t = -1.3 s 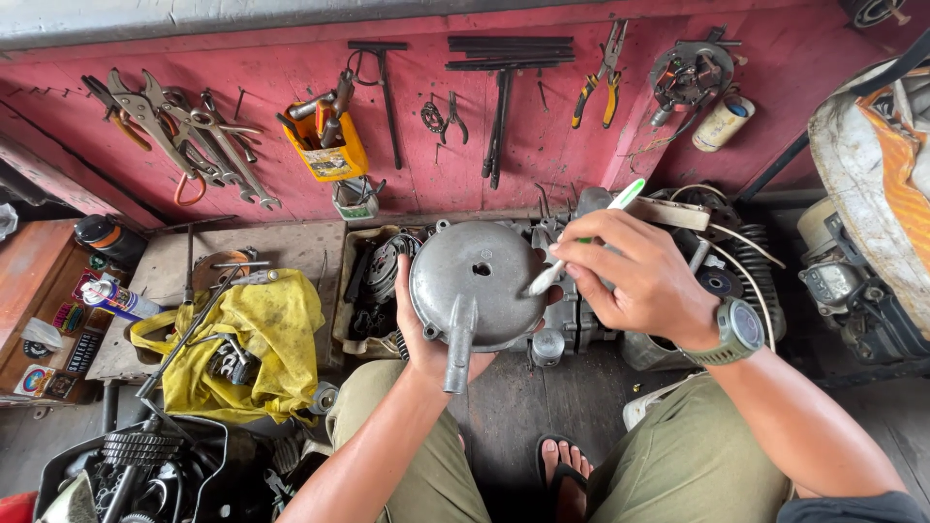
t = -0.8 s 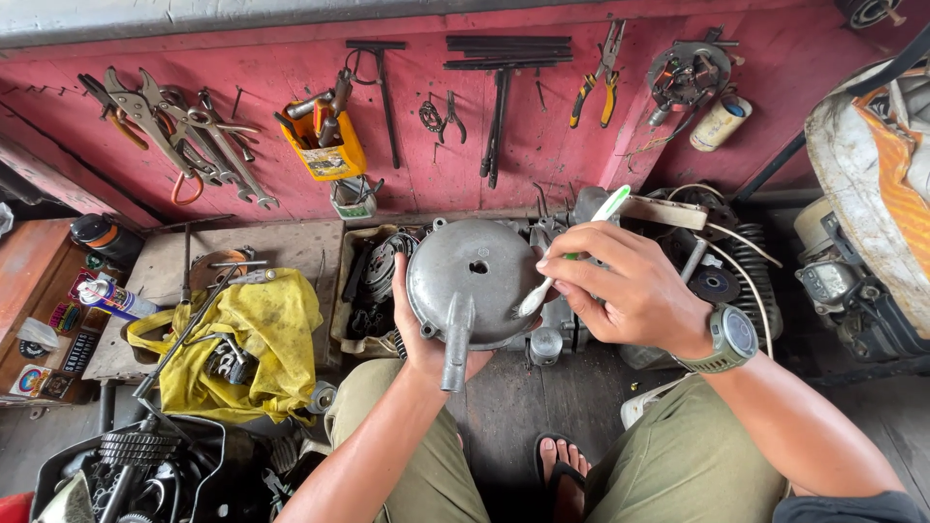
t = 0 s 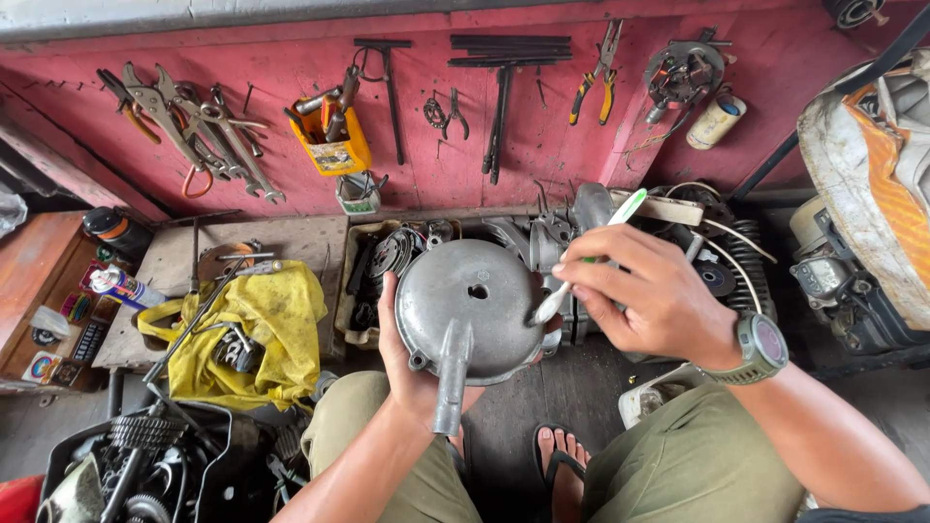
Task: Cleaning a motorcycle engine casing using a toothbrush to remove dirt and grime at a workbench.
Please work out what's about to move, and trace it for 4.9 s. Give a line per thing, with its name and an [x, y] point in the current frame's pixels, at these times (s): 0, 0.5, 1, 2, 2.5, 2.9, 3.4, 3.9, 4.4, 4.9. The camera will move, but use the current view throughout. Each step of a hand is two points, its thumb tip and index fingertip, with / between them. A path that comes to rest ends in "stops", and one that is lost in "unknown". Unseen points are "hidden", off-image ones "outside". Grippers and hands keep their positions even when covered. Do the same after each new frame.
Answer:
round gray metal engine casing: [469, 312] [458, 299] [465, 295] [463, 273] stops
white and green toothbrush: [590, 256] [585, 254] [571, 262] [569, 228] [574, 240] [573, 247] [560, 262] [565, 256] [565, 260] [576, 309]
left hand: [391, 264]/[480, 256] [386, 260]/[463, 259] [401, 249]/[477, 260] [389, 245]/[478, 247] [383, 249]/[471, 248] [380, 252]/[467, 250] [384, 261]/[464, 257] stops
right hand: [578, 282]/[558, 285] [566, 283]/[556, 283] [553, 292]/[543, 291] [552, 258]/[546, 261] [558, 268]/[547, 272] [558, 273]/[548, 276] [543, 287]/[533, 292] [550, 279]/[539, 284] [545, 280]/[541, 284] [536, 315]/[529, 323]

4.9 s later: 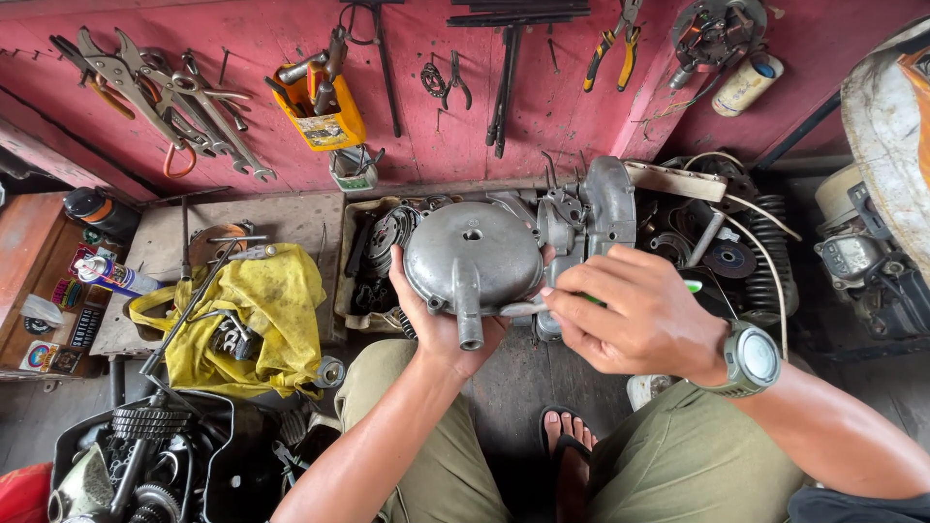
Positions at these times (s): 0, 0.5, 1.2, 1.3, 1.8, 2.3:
white and green toothbrush: [599, 298] [588, 299] [589, 297] [583, 302] [604, 280] [607, 268]
right hand: [555, 303]/[547, 312] [545, 300]/[538, 306] [549, 303]/[545, 311] [546, 309]/[541, 317] [560, 293]/[557, 303] [564, 279]/[563, 282]

